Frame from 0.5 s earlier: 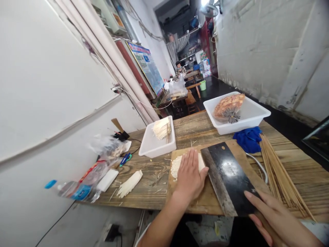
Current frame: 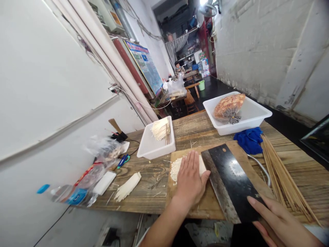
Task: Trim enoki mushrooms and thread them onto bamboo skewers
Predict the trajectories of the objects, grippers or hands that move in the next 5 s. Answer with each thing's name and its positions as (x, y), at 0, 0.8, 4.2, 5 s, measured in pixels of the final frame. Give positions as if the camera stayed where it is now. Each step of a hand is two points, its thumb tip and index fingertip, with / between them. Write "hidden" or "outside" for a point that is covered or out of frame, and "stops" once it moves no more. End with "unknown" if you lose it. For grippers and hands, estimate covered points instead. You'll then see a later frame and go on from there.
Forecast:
cleaver with wooden handle: (232, 187) (225, 180) (142, 173) (144, 184)
slice of enoki mushrooms: hidden hidden (118, 176) (125, 188)
left hand: (207, 171)/(199, 154) (209, 171)/(199, 154) (132, 169)/(125, 155) (137, 176)/(133, 172)
right hand: (241, 200)/(248, 215) (234, 188)/(242, 209) (142, 182)/(151, 194) (145, 185)/(148, 189)

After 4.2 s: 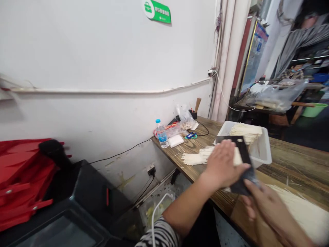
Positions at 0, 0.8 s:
cleaver with wooden handle: (244, 172) (223, 176)
slice of enoki mushrooms: (218, 155) (190, 159)
left hand: (251, 165)/(234, 143) (204, 159)/(199, 152)
right hand: (242, 180)/(245, 198) (225, 178)/(224, 183)

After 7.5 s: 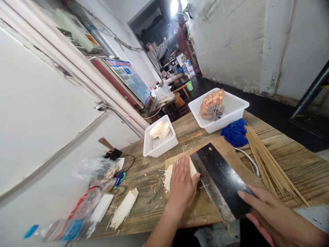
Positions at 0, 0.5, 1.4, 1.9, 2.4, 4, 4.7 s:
cleaver with wooden handle: (222, 184) (222, 184) (223, 185) (218, 183) (216, 183) hidden (135, 188)
slice of enoki mushrooms: hidden hidden hidden hidden hidden (95, 186) (121, 208)
left hand: (196, 174)/(189, 157) (196, 174)/(189, 157) (195, 174)/(190, 157) (195, 174)/(189, 157) (197, 174)/(189, 157) (125, 169)/(116, 153) (133, 191)/(129, 186)
right hand: (235, 191)/(238, 202) (234, 190)/(237, 201) (233, 193)/(237, 206) (228, 190)/(234, 204) (223, 189)/(227, 201) unknown

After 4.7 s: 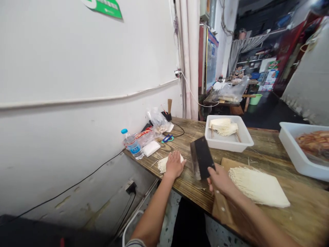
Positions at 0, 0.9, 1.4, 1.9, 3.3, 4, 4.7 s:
cleaver with wooden handle: (205, 163) outside outside outside outside stops
left hand: (185, 159)/(180, 152) (275, 215)/(272, 176) (286, 203)/(287, 179) (288, 204)/(290, 180) (279, 198)/(289, 181) unknown
right hand: (206, 167)/(207, 173) outside outside outside outside outside outside

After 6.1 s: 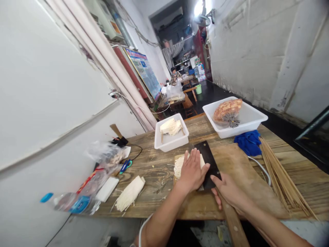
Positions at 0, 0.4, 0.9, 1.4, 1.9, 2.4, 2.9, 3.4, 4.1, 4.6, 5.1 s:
cleaver with wooden handle: (211, 170) (205, 154) (143, 167) (137, 187) (222, 160) (228, 174) (226, 175) (227, 177) stops
slice of enoki mushrooms: (189, 165) (186, 151) (135, 167) (130, 190) (128, 194) stops
left hand: (207, 163)/(199, 151) (205, 150)/(192, 135) (146, 163)/(138, 150) (138, 178)/(135, 173) (146, 169)/(135, 163) (207, 167)/(199, 152) (204, 165)/(201, 151) unknown
right hand: (208, 174)/(210, 179) (205, 165)/(212, 172) (143, 174)/(150, 181) (133, 185)/(136, 190) (230, 170)/(237, 190) (234, 183)/(237, 192) (234, 184)/(237, 193) (234, 184)/(236, 195) (234, 185)/(236, 194) (235, 186)/(238, 195) (232, 185)/(235, 195)

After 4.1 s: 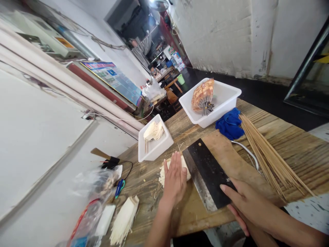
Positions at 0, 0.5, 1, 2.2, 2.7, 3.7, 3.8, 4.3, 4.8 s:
cleaver with wooden handle: (209, 176) (209, 177) (208, 177) (200, 179) (185, 171) (111, 216) (112, 217) (141, 178) (213, 171)
slice of enoki mushrooms: hidden hidden hidden (174, 170) (174, 168) (122, 211) (125, 213) (124, 218) (124, 218)
left hand: (183, 168)/(181, 152) (183, 169)/(181, 153) (185, 170)/(181, 154) (186, 167)/(179, 154) (183, 165)/(175, 151) (120, 203)/(116, 196) (124, 202)/(120, 196) (128, 199)/(120, 195) (200, 180)/(180, 155)
right hand: (217, 185)/(223, 194) (219, 185)/(224, 195) (216, 185)/(221, 196) (207, 183)/(208, 193) (187, 177)/(187, 184) (108, 223)/(117, 228) (109, 223)/(116, 229) (146, 191)/(162, 196) (223, 180)/(233, 192)

